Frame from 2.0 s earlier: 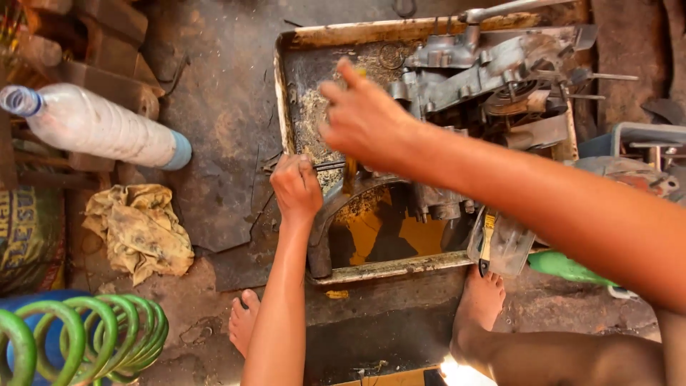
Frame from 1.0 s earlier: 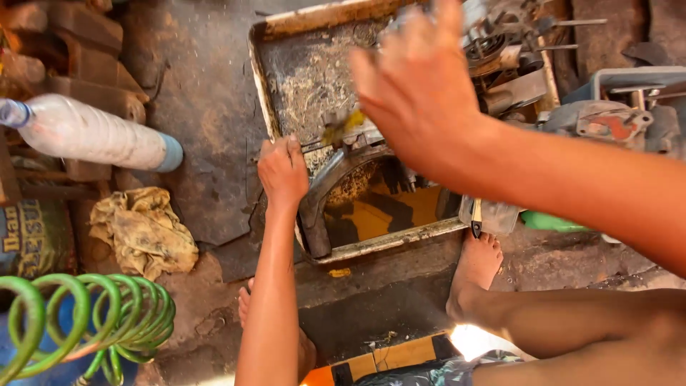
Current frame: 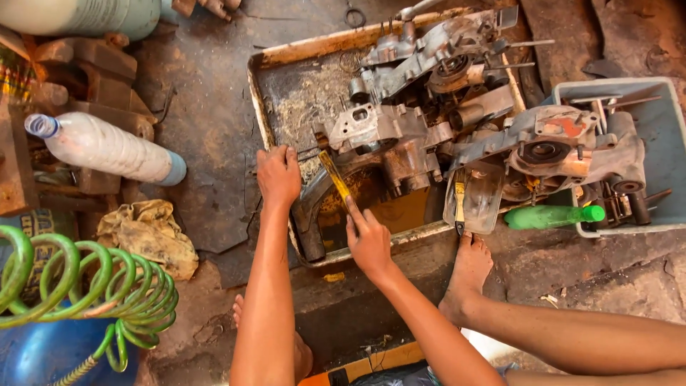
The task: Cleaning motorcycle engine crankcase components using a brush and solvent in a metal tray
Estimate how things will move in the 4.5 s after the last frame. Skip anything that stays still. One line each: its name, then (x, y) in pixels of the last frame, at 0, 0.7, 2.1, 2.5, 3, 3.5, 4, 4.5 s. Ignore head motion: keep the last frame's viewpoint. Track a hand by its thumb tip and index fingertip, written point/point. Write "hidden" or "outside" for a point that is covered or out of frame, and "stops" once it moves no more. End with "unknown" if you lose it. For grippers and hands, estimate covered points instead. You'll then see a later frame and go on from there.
left hand: (288, 149)/(285, 145) (290, 147)/(294, 163) (287, 145)/(293, 165) (287, 147)/(295, 162) (283, 145)/(292, 164) (291, 147)/(296, 156) (291, 152)/(297, 167) (291, 145)/(295, 167)
right hand: (350, 217)/(344, 195) (345, 220)/(341, 198) (343, 224)/(341, 201) (343, 226)/(340, 203) (341, 220)/(340, 198) (343, 220)/(343, 203) (337, 215)/(334, 205) (337, 210)/(334, 199)

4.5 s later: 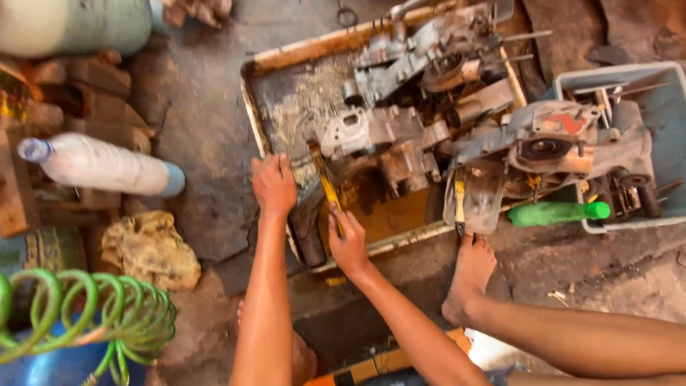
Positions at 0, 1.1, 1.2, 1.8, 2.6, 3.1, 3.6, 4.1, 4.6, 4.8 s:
yellow-handled wire brush: (327, 187) (322, 178) (322, 186) (326, 192) (329, 192) (323, 190) (320, 171) (311, 174) (311, 185) (306, 141)
right hand: (331, 216)/(328, 205) (325, 211)/(323, 195) (325, 218)/(323, 202) (331, 229)/(329, 212) (334, 227)/(332, 210) (330, 225)/(326, 208) (322, 204)/(320, 192) (307, 205)/(309, 192) (311, 217)/(312, 198) (312, 175)/(309, 159)

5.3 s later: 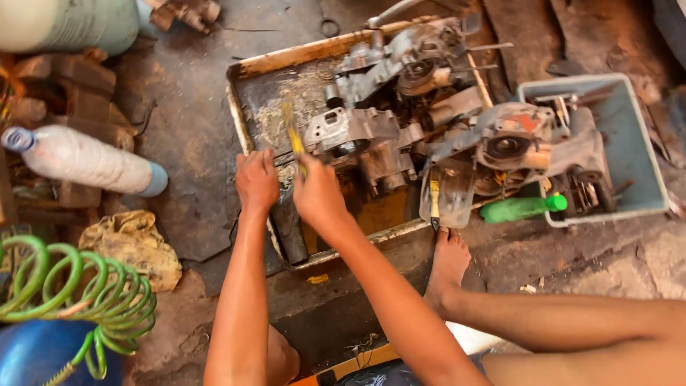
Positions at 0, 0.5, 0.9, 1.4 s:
yellow-handled wire brush: (294, 136) (312, 168) (433, 231) (462, 214)
left hand: (267, 152)/(273, 160) (263, 154)/(270, 162) (262, 160)/(261, 175) (262, 156)/(264, 161)
right hand: (295, 175)/(293, 159) (319, 197)/(314, 186) (416, 255)/(432, 238) (494, 223)/(514, 226)

